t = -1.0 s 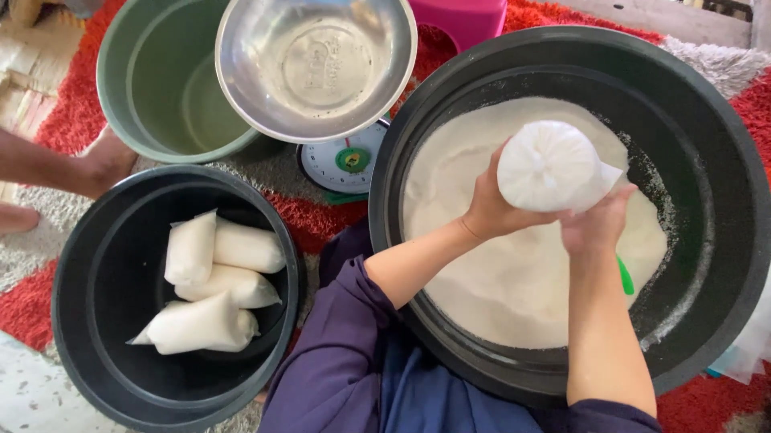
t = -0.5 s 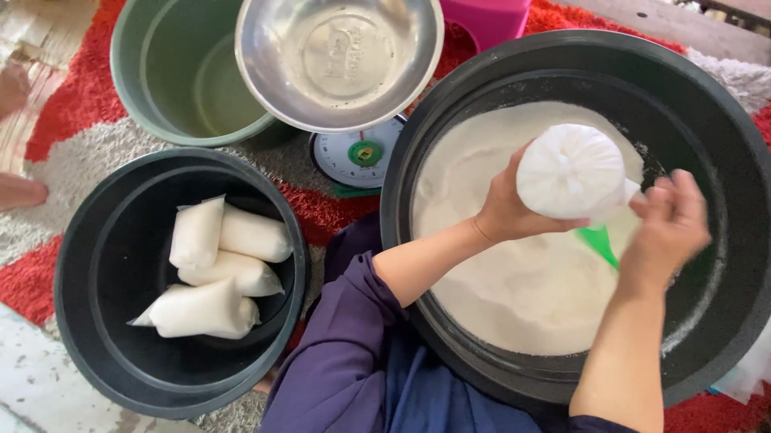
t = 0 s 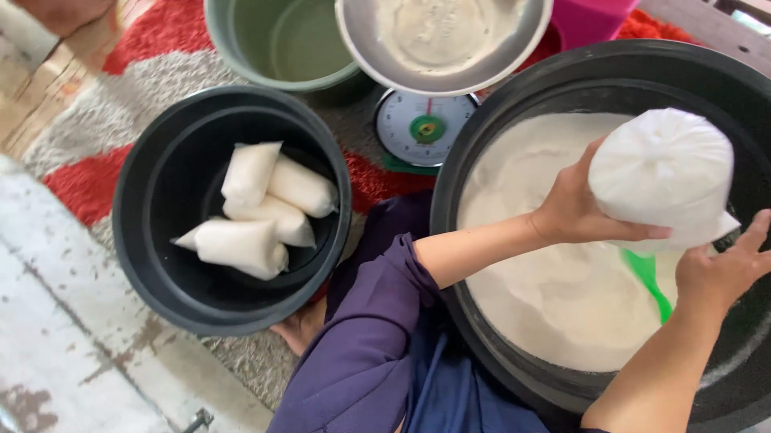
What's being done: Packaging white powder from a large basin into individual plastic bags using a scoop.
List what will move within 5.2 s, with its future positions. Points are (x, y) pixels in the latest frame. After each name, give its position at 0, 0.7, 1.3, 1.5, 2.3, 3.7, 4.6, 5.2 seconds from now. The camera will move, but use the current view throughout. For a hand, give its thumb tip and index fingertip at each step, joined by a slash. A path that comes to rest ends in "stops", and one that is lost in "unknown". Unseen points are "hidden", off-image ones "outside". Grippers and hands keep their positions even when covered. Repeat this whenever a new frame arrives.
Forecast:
filled plastic bag of white powder: (663, 178) (198, 180) (198, 170) (198, 186) hidden (306, 218) stops
empty clear plastic bag: hidden hidden hidden hidden outside outside outside (651, 168)
left hand: (651, 231)/(629, 135) (241, 194)/(168, 151) (221, 181)/(184, 152) (241, 183)/(227, 165) (594, 240)/(614, 229) (614, 241)/(627, 236) (681, 269)/(661, 279) (613, 148)/(590, 156)
right hand: (709, 236)/(768, 215) (645, 208)/(659, 190) (630, 222)/(639, 203) (659, 226)/(663, 210) outside outside outside outside

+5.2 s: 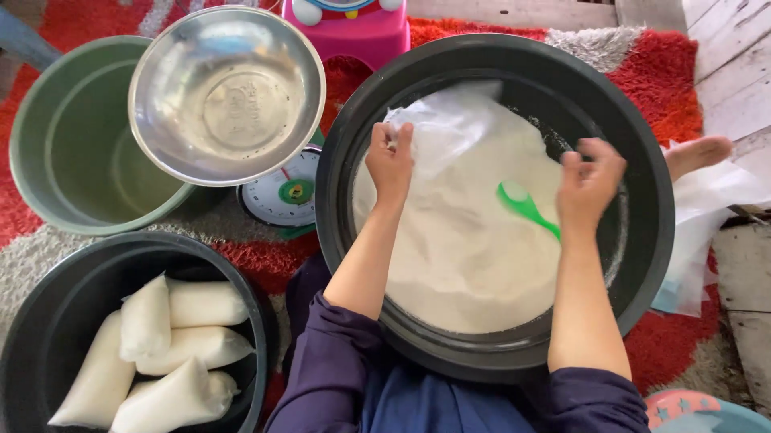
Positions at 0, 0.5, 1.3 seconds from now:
empty clear plastic bag: (443, 127) (464, 135) (474, 139)
left hand: (408, 127)/(399, 140) (470, 167)/(464, 158) (439, 149)/(449, 132)
right hand: (570, 150)/(583, 143) (470, 171)/(471, 192) (532, 221)/(549, 210)

